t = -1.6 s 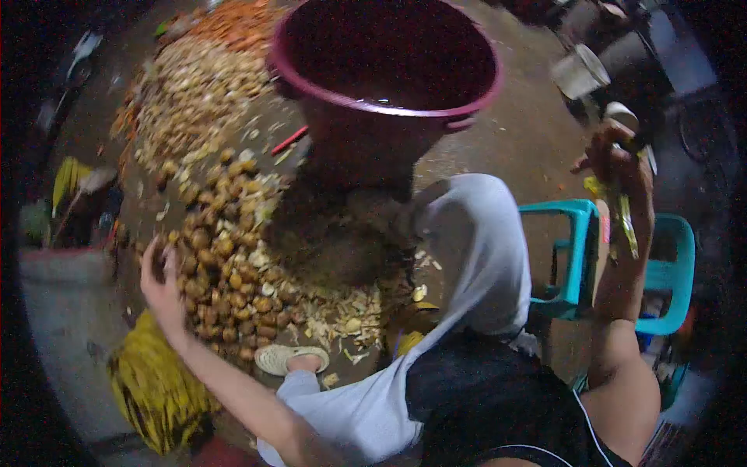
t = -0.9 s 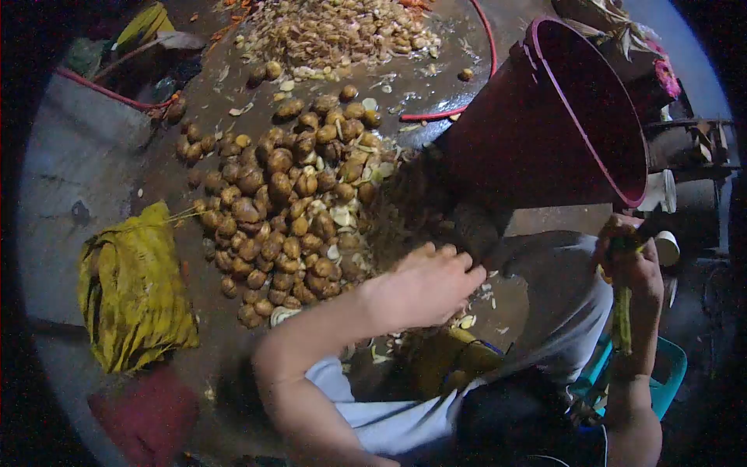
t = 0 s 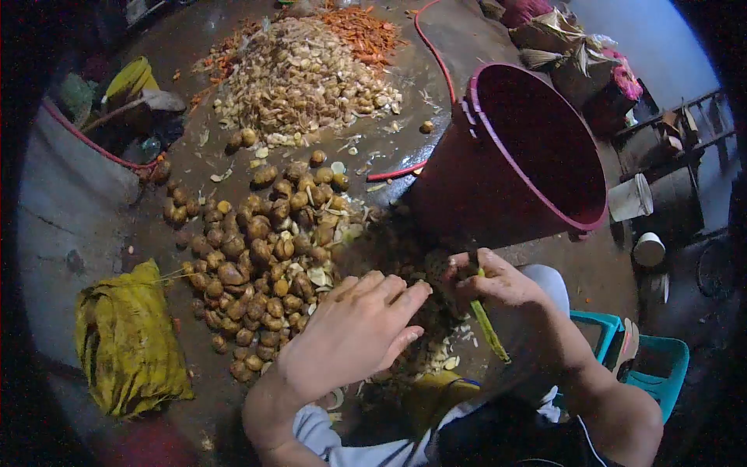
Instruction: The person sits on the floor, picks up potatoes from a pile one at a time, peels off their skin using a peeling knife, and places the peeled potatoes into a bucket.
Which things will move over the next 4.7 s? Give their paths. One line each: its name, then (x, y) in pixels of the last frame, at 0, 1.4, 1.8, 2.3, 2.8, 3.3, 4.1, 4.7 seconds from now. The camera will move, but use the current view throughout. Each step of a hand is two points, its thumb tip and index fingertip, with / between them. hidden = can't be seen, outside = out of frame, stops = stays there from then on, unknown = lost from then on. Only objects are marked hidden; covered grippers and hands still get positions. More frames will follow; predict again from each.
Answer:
large potato: hidden hidden hidden hidden hidden hidden (424, 394) (396, 449)
green-handled knife: (470, 269) (475, 274) (427, 304) (421, 296) (422, 302) (415, 321) (429, 367) (409, 347)
yellow Y-shaped peeler: (488, 327) (473, 329) (452, 355) (454, 335) (448, 338) hidden hidden hidden
left hand: (416, 337)/(420, 291) (261, 374)/(237, 355) (230, 373)/(220, 366) (275, 301)/(268, 294) (279, 259)/(280, 241) (275, 253)/(258, 236) (457, 417)/(396, 370) outside/(372, 419)
right hand: (464, 282)/(446, 272) (471, 290)/(463, 272) (444, 315)/(432, 295) (443, 293)/(433, 280) (448, 295)/(442, 285) (449, 306)/(428, 296) (456, 357)/(433, 345) (430, 357)/(418, 346)

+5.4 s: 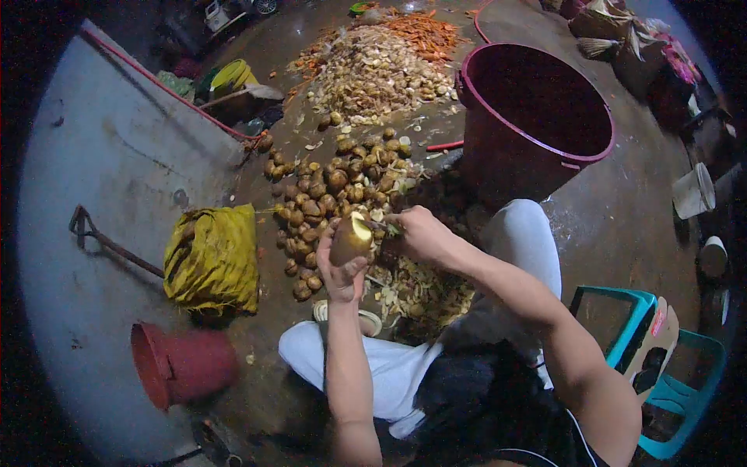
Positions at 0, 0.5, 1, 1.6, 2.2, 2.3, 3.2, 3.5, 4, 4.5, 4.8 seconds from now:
large potato: (351, 239) (341, 236) (347, 242) (358, 238) (353, 246) (360, 246) (341, 245) (352, 245) (354, 260) (358, 240) (374, 227)
green-handled knife: (384, 226) (385, 225) (384, 232) (387, 227) (386, 227) (383, 235) (411, 196) (400, 182) (418, 148) (358, 180) (343, 182)
yellow Y-shaped peeler: hidden hidden (381, 275) hidden hidden hidden (395, 239) (374, 226) (395, 204) (364, 221) (373, 217)
left hand: (366, 262)/(345, 221) (364, 257)/(332, 220) (351, 269)/(331, 217) (373, 255)/(339, 220) (355, 273)/(341, 226) (359, 274)/(345, 229) (345, 265)/(330, 222) (363, 257)/(344, 222) (353, 288)/(355, 226) (379, 252)/(356, 221) (384, 239)/(358, 212)
right hand: (399, 239)/(395, 232) (398, 241)/(392, 226) (404, 238)/(386, 230) (405, 238)/(395, 226) (410, 237)/(398, 225) (408, 237)/(394, 224) (412, 217)/(404, 192) (386, 215)/(393, 180) (400, 190)/(405, 164) (368, 184)/(367, 168) (365, 174)/(366, 163)

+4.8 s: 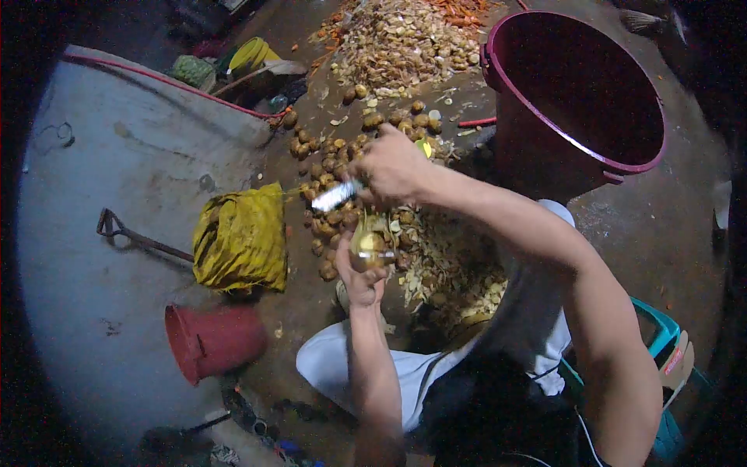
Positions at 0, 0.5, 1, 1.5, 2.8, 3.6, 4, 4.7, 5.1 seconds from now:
large potato: (371, 248) (371, 250) (355, 260) (353, 263) (365, 272) (359, 279) stops
green-handled knife: (340, 195) (357, 151) (362, 152) (337, 192) (333, 222) (348, 183) (364, 171) (357, 175) (370, 164)
yellow Y-shaped peeler: (373, 233) (379, 203) (372, 202) (362, 242) (366, 261) (368, 230) (379, 220) (375, 225) (380, 218)
left hand: (378, 266)/(357, 226) (361, 291)/(364, 223) (337, 303)/(354, 226) (342, 309)/(353, 240) (371, 309)/(353, 246) (357, 321)/(352, 249) (352, 326)/(348, 252) (344, 322)/(344, 250) (345, 321)/(344, 248)
right hand: (363, 185)/(365, 171) (372, 164)/(376, 154) (373, 166)/(383, 156) (358, 195)/(365, 183) (364, 206)/(360, 194) (367, 199)/(371, 185) (370, 190)/(378, 176) (370, 192)/(376, 175) (378, 182)/(392, 169)

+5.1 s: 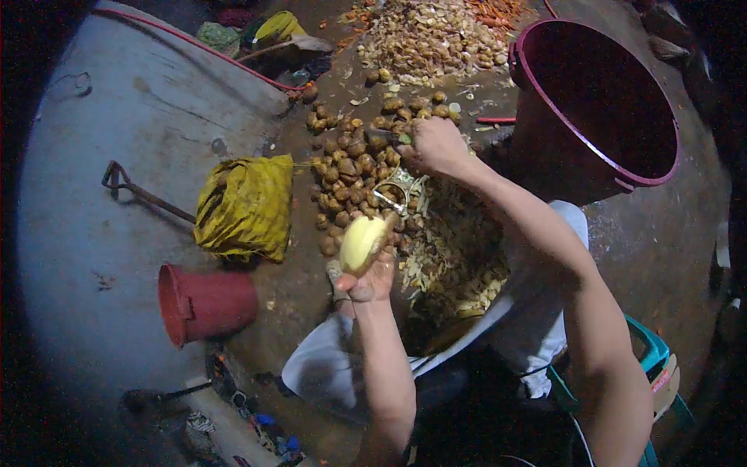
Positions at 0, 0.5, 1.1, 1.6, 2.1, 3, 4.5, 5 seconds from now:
green-handled knife: (392, 135) (360, 166) (385, 137) (350, 188) (380, 138) (351, 186) (370, 164) (388, 138)
yellow Y-shaped peeler: (394, 190) (371, 223) (384, 196) (370, 232) (386, 191) (370, 233) (383, 213) (392, 194)
left hand: (349, 283)/(356, 213) (343, 276)/(358, 220) (333, 277)/(355, 218) (344, 272)/(361, 223) (338, 281)/(352, 220) (340, 283)/(349, 224) (361, 269)/(360, 225) (332, 291)/(360, 221)
right hand: (397, 154)/(412, 144) (377, 172)/(391, 162) (390, 160)/(401, 148) (376, 182)/(378, 165) (388, 155)/(395, 146) (379, 183)/(385, 171) (379, 177)/(387, 158) (391, 160)/(401, 147)

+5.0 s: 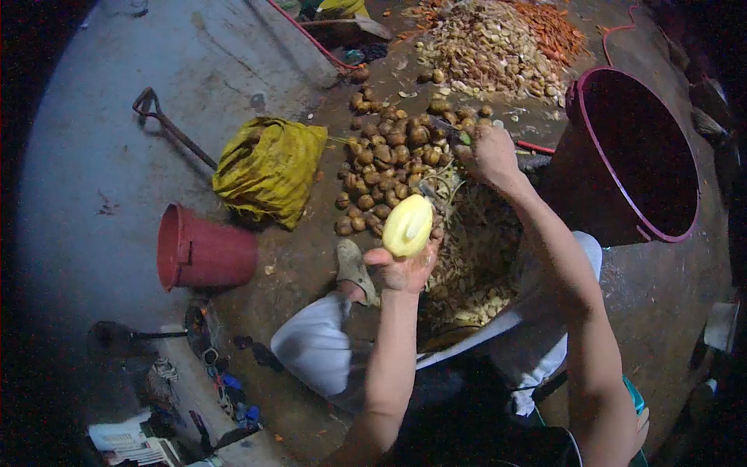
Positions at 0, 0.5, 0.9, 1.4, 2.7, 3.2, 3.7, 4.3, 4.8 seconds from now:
large potato: (407, 226) (406, 229) (398, 226) (402, 225) (395, 214) (409, 238) (409, 234) (410, 235) (417, 239)
green-handled knife: (453, 132) (449, 141) (441, 142) (427, 155) (470, 127) (449, 134) (427, 170) (430, 172) (454, 132)
yellow Y-shaped peeler: (442, 184) (437, 188) (434, 194) (426, 211) (454, 176) (441, 183) (430, 214) (429, 213) (447, 185)
left hand: (372, 261)/(410, 200) (375, 268)/(410, 201) (369, 264)/(403, 204) (379, 255)/(396, 205) (360, 228)/(387, 201) (393, 224)/(394, 216) (387, 221)/(402, 214) (384, 221)/(399, 212) (400, 222)/(398, 213)
right hand: (450, 153)/(461, 144) (446, 159)/(457, 149) (441, 161)/(453, 150) (438, 169)/(447, 152) (459, 143)/(466, 124) (451, 160)/(452, 145) (442, 174)/(448, 159) (442, 178)/(444, 157) (459, 149)/(463, 129)

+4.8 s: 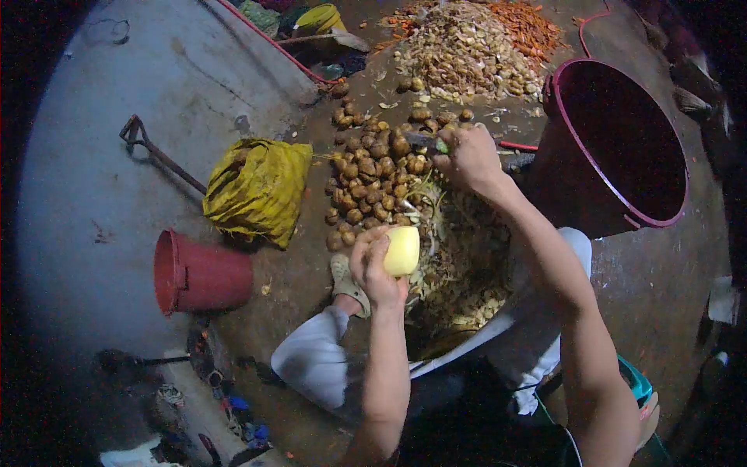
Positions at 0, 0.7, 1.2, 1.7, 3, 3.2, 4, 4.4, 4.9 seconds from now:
large potato: (399, 251) (392, 256) (388, 256) (394, 249) (386, 248) (391, 246) (357, 254) (366, 256) (375, 253)
green-handled knife: (428, 142) (406, 172) (403, 170) (435, 145) (421, 148) (408, 183) (427, 153) (424, 158) (421, 163)
yellow Y-shaped peeler: (426, 195) (409, 219) (407, 226) (424, 194) (416, 211) (401, 231) (422, 208) (423, 214) (420, 220)
left hand: (381, 237)/(378, 227) (368, 243)/(378, 233) (365, 241)/(380, 233) (371, 237)/(387, 229) (365, 240)/(388, 229) (366, 242)/(387, 229) (324, 254)/(378, 219) (363, 269)/(366, 227) (399, 261)/(358, 230)
right hand: (435, 159)/(437, 138) (411, 183)/(420, 167) (413, 185)/(427, 166) (429, 171)/(432, 156) (424, 167)/(438, 147) (415, 193)/(426, 172) (432, 172)/(438, 151) (431, 175)/(438, 157) (428, 180)/(436, 162)

